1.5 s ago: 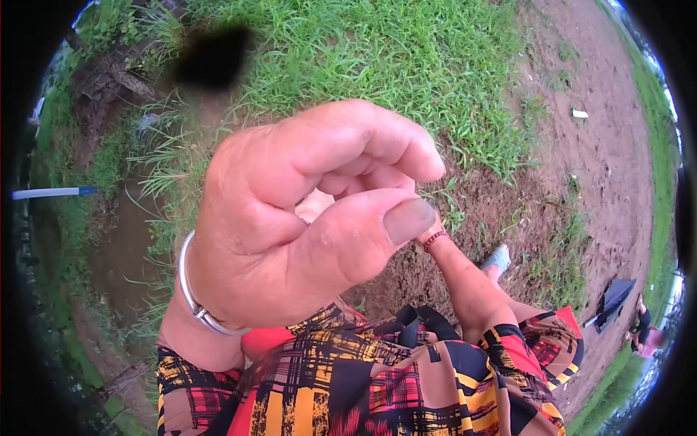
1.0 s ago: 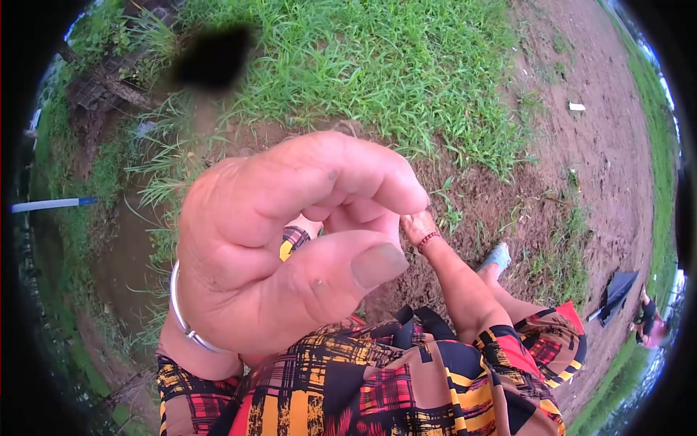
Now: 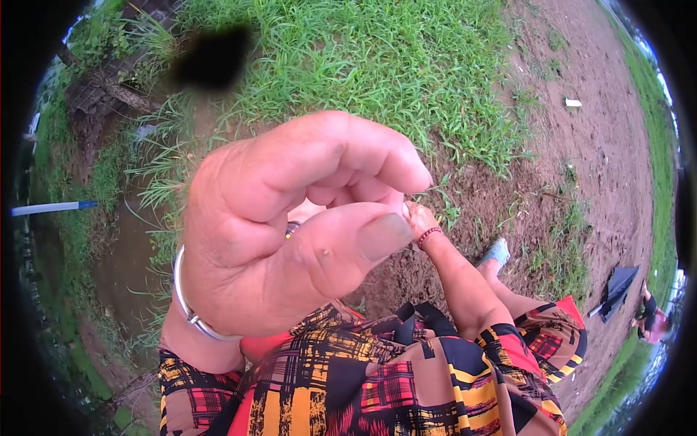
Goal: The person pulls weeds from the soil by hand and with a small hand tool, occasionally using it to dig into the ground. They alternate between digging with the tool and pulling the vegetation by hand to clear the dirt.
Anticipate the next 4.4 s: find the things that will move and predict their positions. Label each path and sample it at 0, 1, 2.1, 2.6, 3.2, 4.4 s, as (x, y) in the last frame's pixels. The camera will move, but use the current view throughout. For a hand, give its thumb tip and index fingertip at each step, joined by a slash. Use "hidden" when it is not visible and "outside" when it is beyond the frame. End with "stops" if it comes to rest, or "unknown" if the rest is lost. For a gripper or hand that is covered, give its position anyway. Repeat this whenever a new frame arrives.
small metal hand hoe: hidden hidden (423, 214) (434, 228) (438, 214) (456, 243)
left hand: (399, 218)/(401, 167) (392, 241)/(407, 185) (386, 237)/(390, 189) (383, 245)/(384, 191) (382, 244)/(396, 188) (444, 215)/(449, 192)
right hand: (399, 203)/(404, 211) (416, 213)/(417, 228) (419, 220)/(425, 225) (438, 252)/(444, 258) (446, 238)/(457, 240) (468, 287)/(481, 282)

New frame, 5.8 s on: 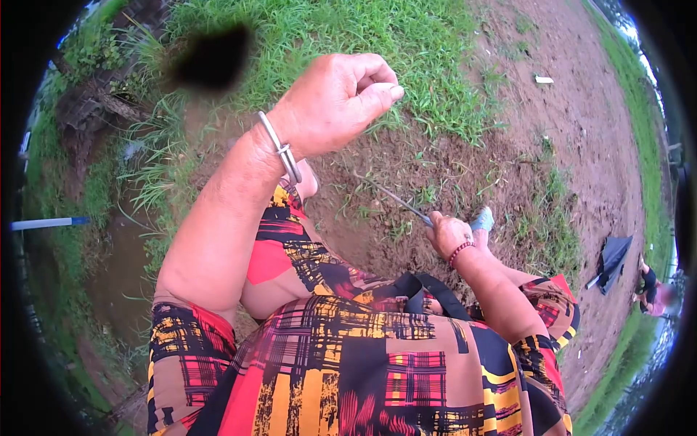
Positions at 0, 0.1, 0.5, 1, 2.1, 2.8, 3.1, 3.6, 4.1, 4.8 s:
small metal hand hoe: (396, 198) (381, 196) (447, 181) (429, 192) (407, 189) (430, 238) (479, 198) (430, 202) (444, 200) (499, 207)
left hand: (395, 96)/(388, 95) (396, 91)/(389, 93) (394, 98)/(385, 98) (403, 104)/(392, 100) (451, 141)/(443, 129) (467, 168)/(459, 152) (462, 170)/(456, 156) (454, 169)/(445, 154) (461, 171)/(454, 157) (464, 175)/(462, 160)
right hand: (428, 230)/(438, 225) (413, 227)/(422, 221) (466, 217)/(475, 214) (452, 225)/(460, 220) (425, 210)/(430, 215) (467, 251)/(472, 244) (500, 226)/(507, 220) (442, 213)/(449, 210) (463, 218)/(468, 216) (521, 232)/(527, 231)

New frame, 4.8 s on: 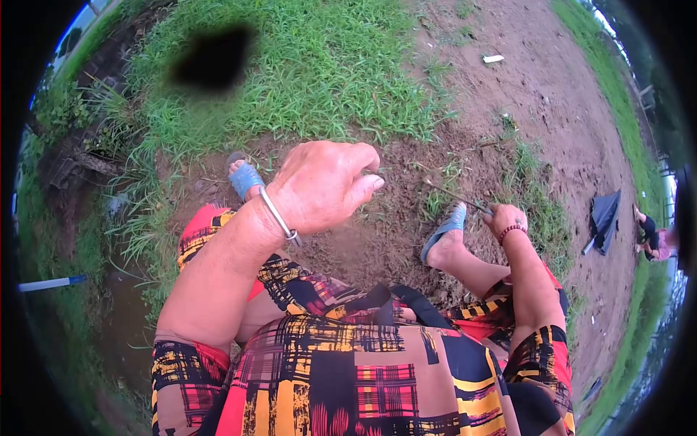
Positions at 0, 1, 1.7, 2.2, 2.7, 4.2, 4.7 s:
small metal hand hoe: (458, 197) (519, 201) (491, 189) (552, 189) (577, 220) (295, 155) (302, 176)
left hand: (372, 182)/(369, 168) (379, 176)/(373, 166) (344, 190)/(336, 182) (367, 201)/(357, 189) (388, 248)/(377, 233) (299, 189)/(294, 198) (308, 209)/(302, 217)
right hand: (486, 217)/(494, 214) (540, 226)/(548, 226) (509, 213)/(511, 213) (564, 236)/(567, 234) (557, 253)/(553, 244) (502, 210)/(497, 181) (482, 231)/(478, 203)

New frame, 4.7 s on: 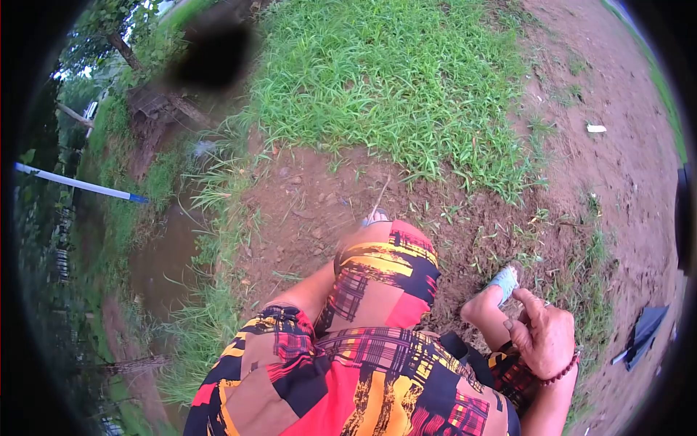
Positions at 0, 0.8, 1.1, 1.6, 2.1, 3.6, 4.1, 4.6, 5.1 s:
small metal hand hoe: (379, 199) (348, 169) (340, 166) (350, 248) (317, 112) (315, 104) (363, 200) (365, 127) (352, 209)
left hand: (374, 232)/(367, 237) (346, 207)/(343, 213) (343, 202)/(339, 211) (349, 295)/(341, 296) (328, 158)/(333, 164) (323, 157)/(333, 163) (349, 234)/(344, 240) (362, 175)/(357, 178) (336, 244)/(334, 251)

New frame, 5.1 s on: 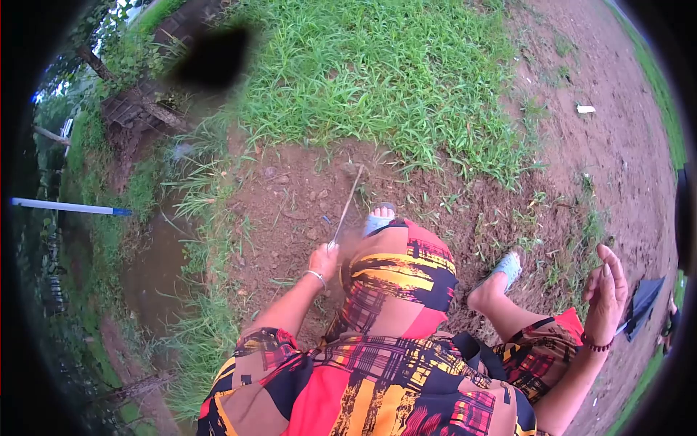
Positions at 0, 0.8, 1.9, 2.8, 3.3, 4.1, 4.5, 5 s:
small metal hand hoe: (347, 206) (321, 232) (375, 151) (388, 116) (376, 172) (377, 202) (393, 189) (394, 153)
left hand: (334, 245)/(332, 252) (310, 268)/(305, 274) (360, 199)/(357, 206) (382, 169)/(375, 175) (363, 218)/(354, 221) (348, 224)/(347, 227) (376, 219)/(381, 224) (378, 188)/(374, 199)
right hand: (607, 267)/(603, 246) (589, 268)/(586, 249) (589, 303)/(590, 274) (574, 291)/(578, 268) (572, 296)/(576, 272) (569, 297)/(572, 274) (565, 301)/(566, 278) (560, 297)/(566, 273)

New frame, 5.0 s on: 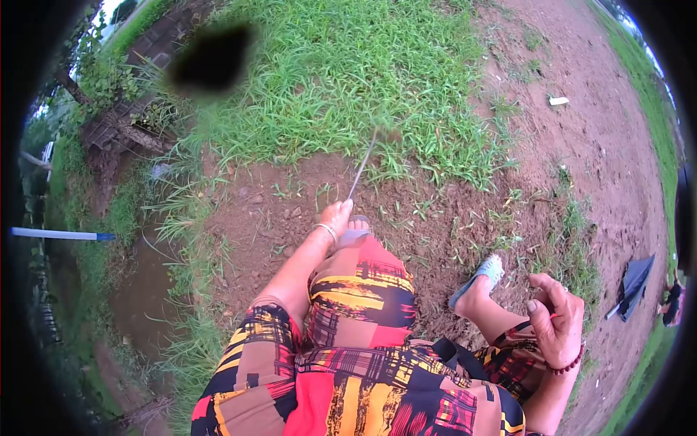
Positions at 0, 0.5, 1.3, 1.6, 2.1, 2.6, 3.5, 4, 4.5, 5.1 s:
small metal hand hoe: (363, 166) (334, 138) (347, 139) (351, 192) (314, 124) (346, 191) (326, 134) (349, 174) (358, 211) (377, 126)
left hand: (349, 202)/(346, 213) (330, 194)/(333, 207) (343, 193)/(336, 193) (343, 229)/(334, 227) (323, 178)/(320, 189) (339, 232)/(330, 236) (344, 181)/(344, 191) (343, 222)/(338, 227) (341, 248)/(336, 250) (361, 179)/(354, 184)
right hand: (533, 303)/(538, 280) (531, 305)/(535, 278) (525, 300)/(531, 275) (530, 301)/(534, 276) (528, 302)/(532, 275) (524, 299)/(527, 274) (524, 298)/(527, 273) (523, 301)/(527, 275) (521, 299)/(525, 276) (522, 293)/(525, 270)

